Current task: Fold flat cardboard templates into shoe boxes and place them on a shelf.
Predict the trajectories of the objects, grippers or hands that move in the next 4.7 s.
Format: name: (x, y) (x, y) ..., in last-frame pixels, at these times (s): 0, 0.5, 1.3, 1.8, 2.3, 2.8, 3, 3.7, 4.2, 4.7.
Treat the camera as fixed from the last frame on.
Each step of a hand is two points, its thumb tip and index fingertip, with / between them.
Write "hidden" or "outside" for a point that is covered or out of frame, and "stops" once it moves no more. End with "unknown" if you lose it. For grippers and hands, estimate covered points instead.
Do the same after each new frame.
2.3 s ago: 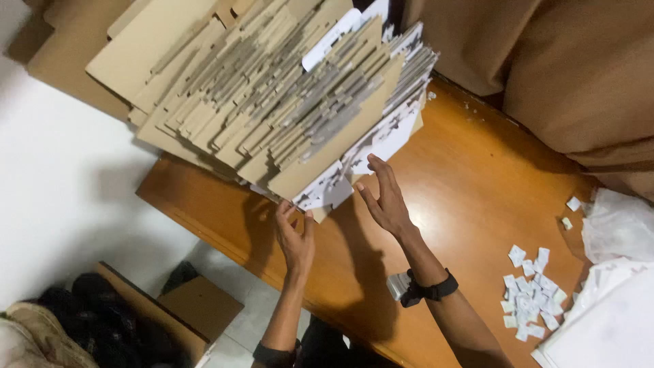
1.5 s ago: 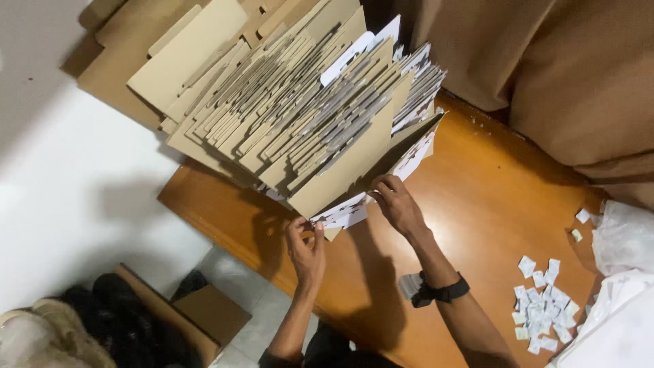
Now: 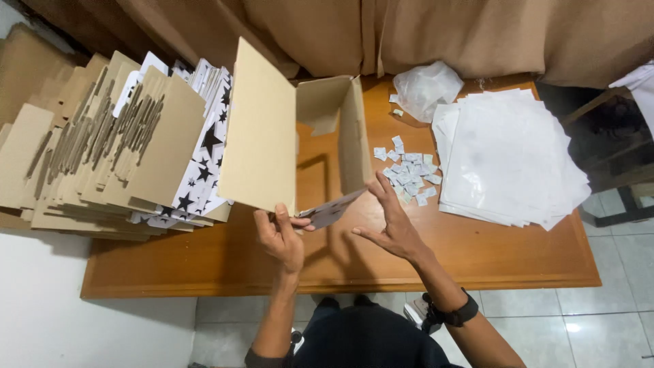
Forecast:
star-patterned cardboard shoe box: (301, 148) (307, 144) (334, 142) (340, 149) (307, 184) (320, 192) (323, 189) (321, 216) (338, 219) (353, 215)
left hand: (281, 207)/(284, 210) (260, 211)/(265, 207) (261, 213)/(264, 204) (293, 203)/(283, 185) (297, 192)/(287, 184) (286, 196)/(284, 191) (283, 196)/(281, 188) (275, 218)/(267, 192) (308, 214)/(295, 189) (333, 213)/(319, 180)
right hand: (355, 231)/(377, 176) (389, 193)/(366, 192) (406, 171)/(402, 164) (354, 187)/(361, 188) (311, 232)/(313, 216) (367, 212)/(371, 197) (375, 204)/(376, 197) (374, 202)/(376, 198) (367, 208)/(372, 206) (369, 216)/(381, 195)

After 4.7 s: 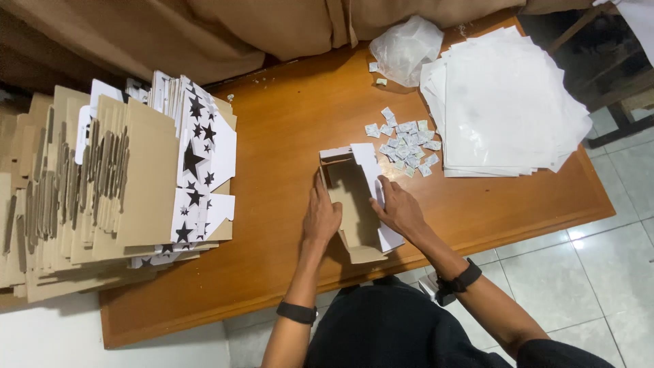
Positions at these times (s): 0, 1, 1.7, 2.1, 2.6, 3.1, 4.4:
left hand: (335, 204)/(314, 174) (369, 201)/(344, 165) (364, 201)/(335, 152) (353, 200)/(336, 168) (367, 277)/(363, 259) (350, 234)/(350, 232) (354, 231)/(349, 224)
right hand: (373, 200)/(381, 176) (379, 204)/(377, 176) (368, 218)/(371, 187) (367, 213)/(367, 187) (362, 213)/(365, 186) (356, 215)/(363, 187) (357, 218)/(362, 188)

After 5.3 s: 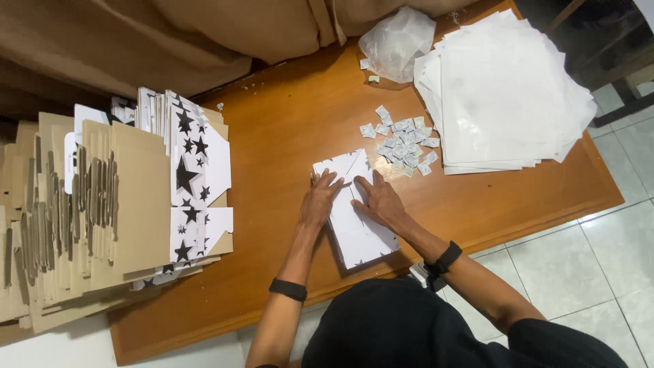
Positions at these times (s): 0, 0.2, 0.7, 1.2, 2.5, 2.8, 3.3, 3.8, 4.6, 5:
star-patterned cardboard shoe box: (354, 209) (353, 208) (352, 210) (352, 211) (351, 211) (351, 210) (352, 210) (354, 211) (343, 169) (328, 181)
left hand: (328, 193)/(343, 180) (322, 197)/(339, 182) (317, 200)/(336, 183) (323, 198)/(339, 186) (342, 236)/(337, 237) (343, 235)/(336, 237) (349, 234)/(312, 201) (354, 232)/(321, 203) (340, 240)/(296, 187) (346, 237)/(314, 209)
right hand: (353, 203)/(357, 177) (353, 202)/(356, 176) (354, 201)/(354, 175) (349, 207)/(352, 179) (350, 208)/(353, 177) (349, 210)/(352, 178) (354, 209)/(373, 170) (352, 208)/(376, 174) (391, 179)/(377, 164) (373, 216)/(364, 184)

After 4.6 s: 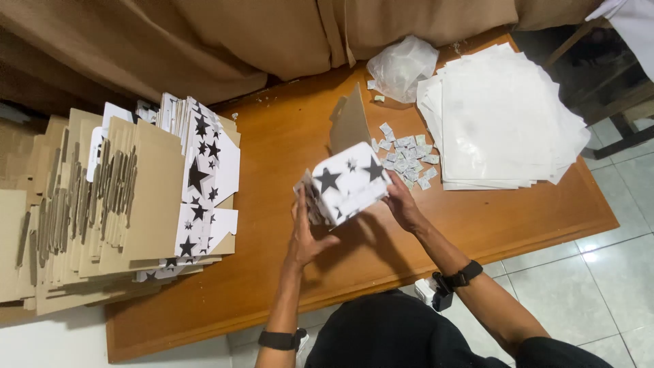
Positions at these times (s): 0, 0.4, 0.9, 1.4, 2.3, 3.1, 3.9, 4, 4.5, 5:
star-patterned cardboard shoe box: (345, 174) (332, 186) (336, 194) (338, 186) (339, 213) (340, 202) stops
left hand: (339, 240)/(300, 188) (345, 239)/(316, 211) (318, 224)/(307, 217) (298, 184)/(278, 175) (299, 239)/(286, 231) (291, 197)/(290, 205) (313, 254)/(298, 237) (321, 258)/(306, 239) (309, 256)/(298, 241) (310, 255)/(306, 244)
right hand: (390, 186)/(378, 172) (372, 221)/(365, 190) (388, 220)/(392, 189) (377, 217)/(385, 190) (384, 213)/(388, 189) (373, 175)/(380, 174) (382, 219)/(388, 200) (380, 228)/(387, 204) (378, 236)/(388, 208) (375, 236)/(389, 212)

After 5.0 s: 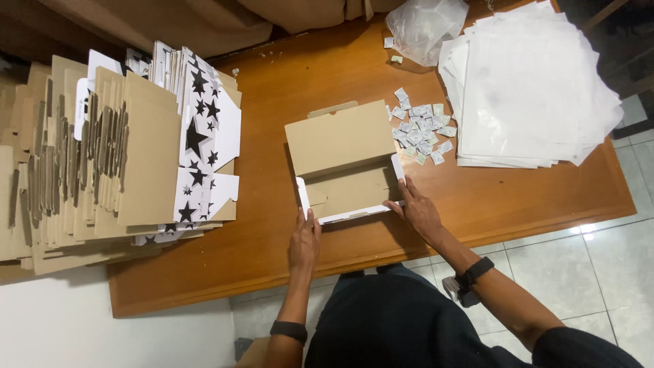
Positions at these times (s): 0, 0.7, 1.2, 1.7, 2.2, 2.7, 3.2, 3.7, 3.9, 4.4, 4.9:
star-patterned cardboard shoe box: (345, 166) (350, 160) (356, 143) stops
white tissue paper sheet: (514, 90) (514, 90) (514, 90) (514, 90) (504, 91) (486, 102) (485, 103) (487, 111) (474, 134) (390, 165) (367, 174)
left hand: (317, 219)/(312, 209) (326, 209)/(311, 191) (410, 191)/(395, 159) (511, 139)/(490, 118) (488, 101)/(465, 93) (463, 108)/(451, 98) (463, 107)/(460, 98) (463, 89)/(433, 54) (439, 90)/(433, 39) (335, 142)/(336, 142) (307, 175)/(306, 176)
right hand: (386, 204)/(402, 180) (407, 195)/(426, 170) (472, 194)/(500, 176) (551, 151)/(569, 138) (559, 102)/(571, 94) (535, 104)/(554, 90) (541, 102)/(542, 101) (559, 101)/(552, 93) (540, 118)/(534, 112) (469, 153)/(478, 128) (426, 141)/(433, 133)

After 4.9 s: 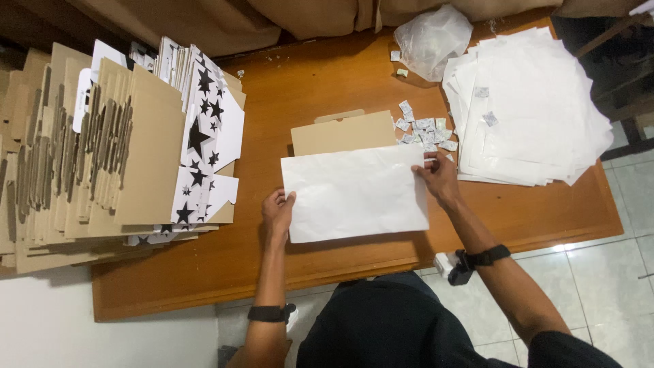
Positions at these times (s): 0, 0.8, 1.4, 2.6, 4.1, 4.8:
white tissue paper sheet: (355, 193) (353, 190) (352, 199) (350, 200) (333, 197) (333, 197)
left hand: (294, 194)/(293, 194) (328, 197)/(323, 178) (340, 219)/(336, 182) (327, 213)/(336, 180) (403, 188)/(394, 161) (440, 170)/(429, 157)
right hand: (414, 168)/(421, 159) (378, 190)/(365, 172) (366, 209)/(354, 180) (374, 197)/(362, 180) (431, 193)/(438, 171) (455, 161)/(456, 146)

